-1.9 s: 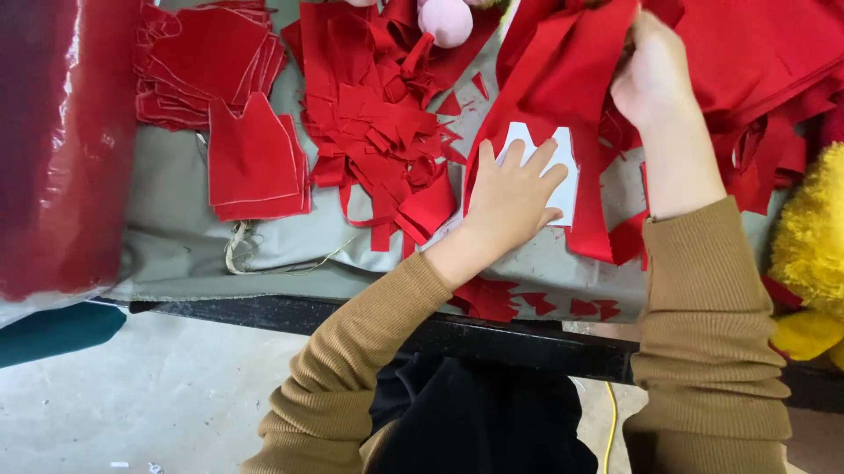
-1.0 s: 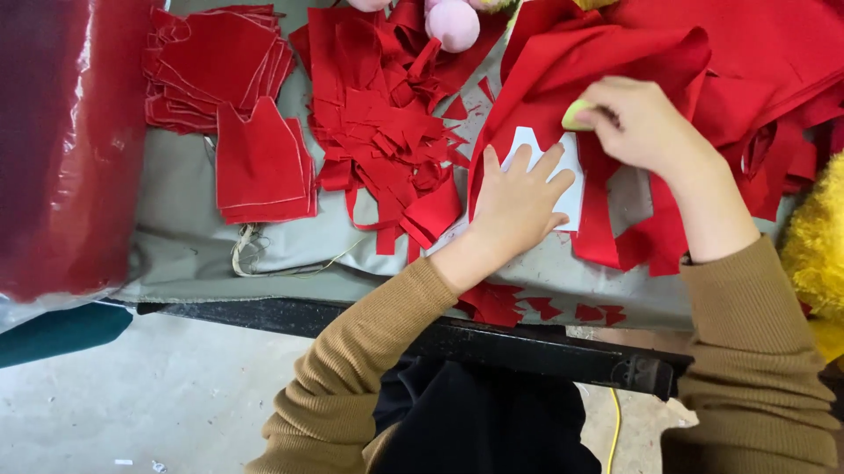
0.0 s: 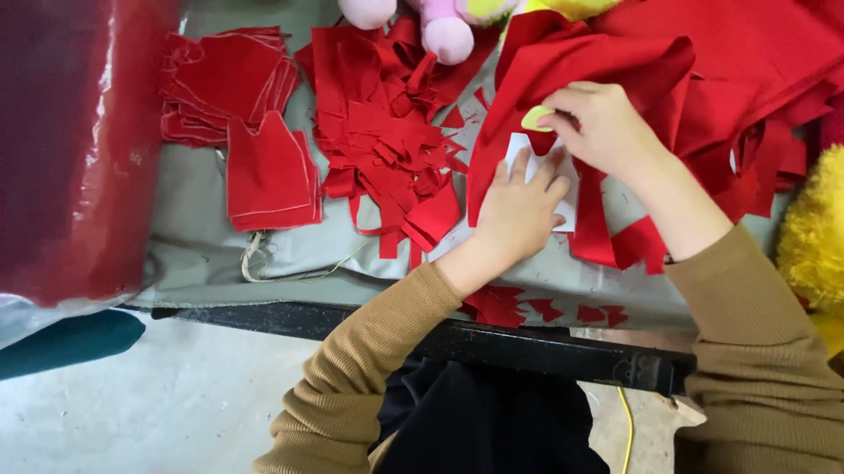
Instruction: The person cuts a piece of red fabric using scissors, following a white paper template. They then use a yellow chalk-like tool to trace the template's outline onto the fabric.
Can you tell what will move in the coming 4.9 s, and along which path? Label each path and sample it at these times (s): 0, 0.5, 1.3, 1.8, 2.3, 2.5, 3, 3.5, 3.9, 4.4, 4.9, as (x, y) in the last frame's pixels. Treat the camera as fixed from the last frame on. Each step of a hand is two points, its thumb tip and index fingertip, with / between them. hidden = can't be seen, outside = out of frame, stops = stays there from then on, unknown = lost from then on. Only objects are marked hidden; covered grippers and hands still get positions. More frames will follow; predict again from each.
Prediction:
yellow tailor's chalk: (538, 118) (561, 129) (567, 127) (547, 122) (527, 124) (516, 124) (524, 119) (524, 124) (509, 124) (514, 133) (502, 161)
right hand: (542, 117)/(544, 119) (573, 120)/(569, 134) (583, 123)/(590, 137) (555, 117)/(554, 122) (537, 118)/(542, 129) (524, 117)/(528, 127) (533, 114)/(539, 118) (534, 117)/(549, 133) (522, 117)/(523, 129) (543, 129)/(522, 129) (515, 154)/(518, 162)

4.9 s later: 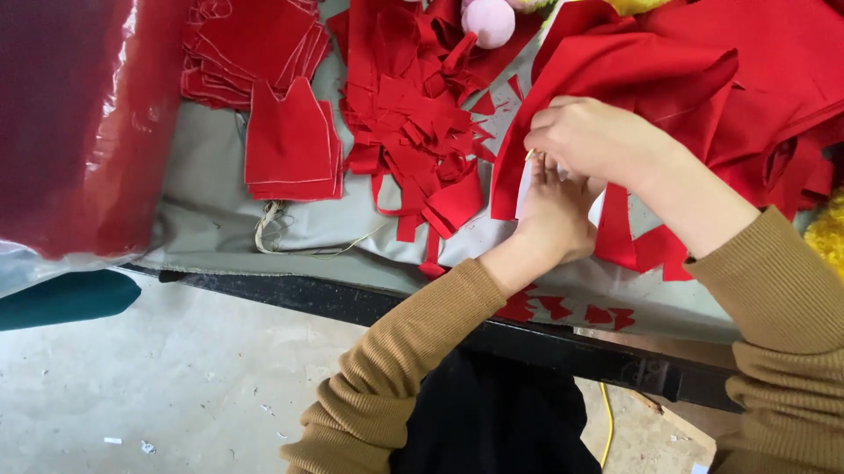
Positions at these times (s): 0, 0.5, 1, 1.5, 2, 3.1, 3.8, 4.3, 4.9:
yellow tailor's chalk: (531, 153) (552, 122) (544, 130) (536, 152) (523, 184) (598, 105) (572, 121) (570, 131) (591, 130)
left hand: (581, 226)/(587, 181) (582, 217)/(594, 177) (586, 220)/(594, 174) (592, 226)/(596, 165) (593, 215)/(580, 180) (601, 223)/(600, 175) (593, 221)/(602, 162) (583, 220)/(602, 160) (590, 219)/(593, 176)
right hand: (546, 147)/(548, 156) (583, 121)/(560, 114) (581, 125)/(556, 123) (570, 156)/(558, 159) (530, 173)/(538, 182) (596, 104)/(608, 107) (573, 116)/(586, 126) (572, 135)/(589, 153) (615, 122)/(603, 130)

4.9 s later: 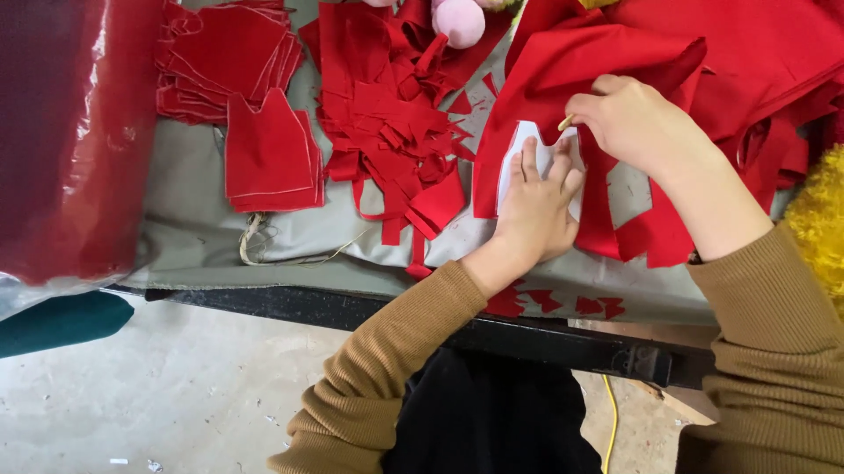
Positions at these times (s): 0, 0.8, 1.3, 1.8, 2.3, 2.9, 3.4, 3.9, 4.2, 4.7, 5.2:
yellow tailor's chalk: (566, 122) (557, 136) (546, 138) (562, 115) (665, 116) (634, 130) (634, 130) (634, 130) (637, 129) (626, 129) (651, 123)
white paper template: (541, 174) (541, 174) (541, 174) (541, 174) (543, 175) (505, 127) (509, 119) (547, 159) (538, 167) (549, 169) (542, 168)
left hand: (571, 210)/(572, 168) (576, 212)/(579, 163) (577, 208)/(582, 156) (576, 210)/(579, 161) (561, 215)/(564, 174) (499, 141)/(492, 70) (505, 126)/(458, 51) (543, 172)/(520, 108) (548, 197)/(577, 138) (565, 203)/(586, 158) (561, 201)/(571, 146)
right hand: (589, 113)/(578, 121) (589, 129)/(566, 131) (562, 135)/(576, 145) (569, 120)/(577, 123) (669, 119)/(671, 107) (769, 116)/(773, 95) (772, 133)/(780, 116) (646, 153)/(644, 138) (657, 146)/(653, 133) (617, 147)/(643, 125) (672, 130)/(662, 124)

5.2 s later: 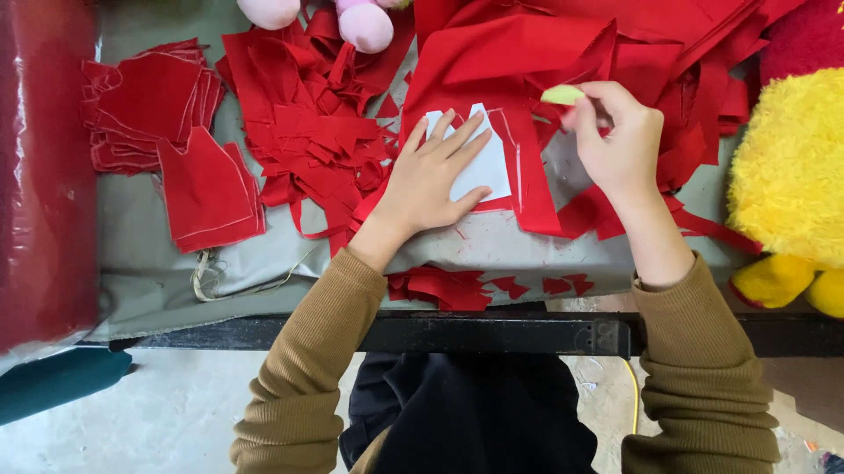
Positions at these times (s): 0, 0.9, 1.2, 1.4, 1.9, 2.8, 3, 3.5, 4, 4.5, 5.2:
yellow tailor's chalk: (562, 95) (524, 138) (523, 139) (517, 134) (518, 132) (551, 139) (555, 136) (538, 150) (527, 150) (544, 142) (528, 151)
left hand: (490, 188)/(490, 131) (495, 190)/(488, 135) (495, 190)/(488, 134) (495, 189)/(488, 135) (496, 190)/(488, 135) (506, 197)/(511, 138) stops
right hand: (582, 98)/(572, 93) (526, 134)/(528, 126) (522, 138)/(526, 132) (516, 133)/(521, 128) (519, 131)/(525, 128) (556, 142)/(563, 108) (556, 139)/(557, 118) (540, 152)/(542, 128) (525, 149)/(527, 139) (544, 137)/(545, 127) (525, 146)/(529, 135)

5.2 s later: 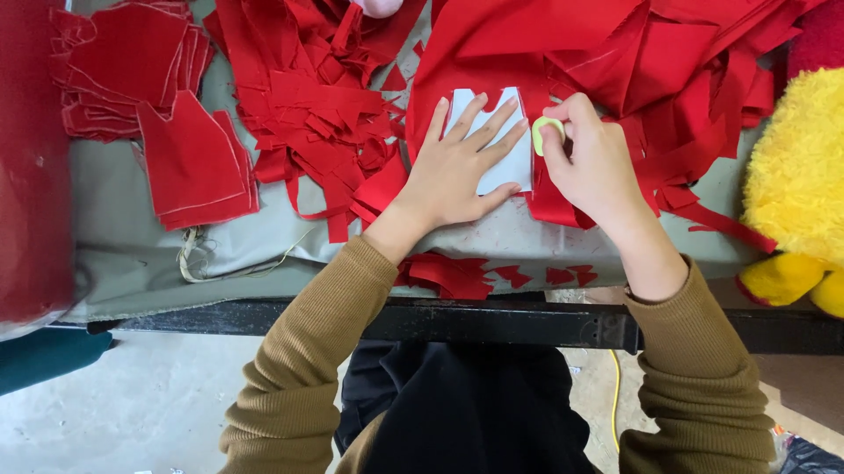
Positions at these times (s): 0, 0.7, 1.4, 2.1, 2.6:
yellow tailor's chalk: (546, 136) (542, 147) (546, 191) (582, 134) (693, 53)
right hand: (543, 130)/(548, 118) (533, 144)/(538, 136) (536, 188)/(539, 180) (589, 124)/(585, 114) (701, 76)/(724, 61)

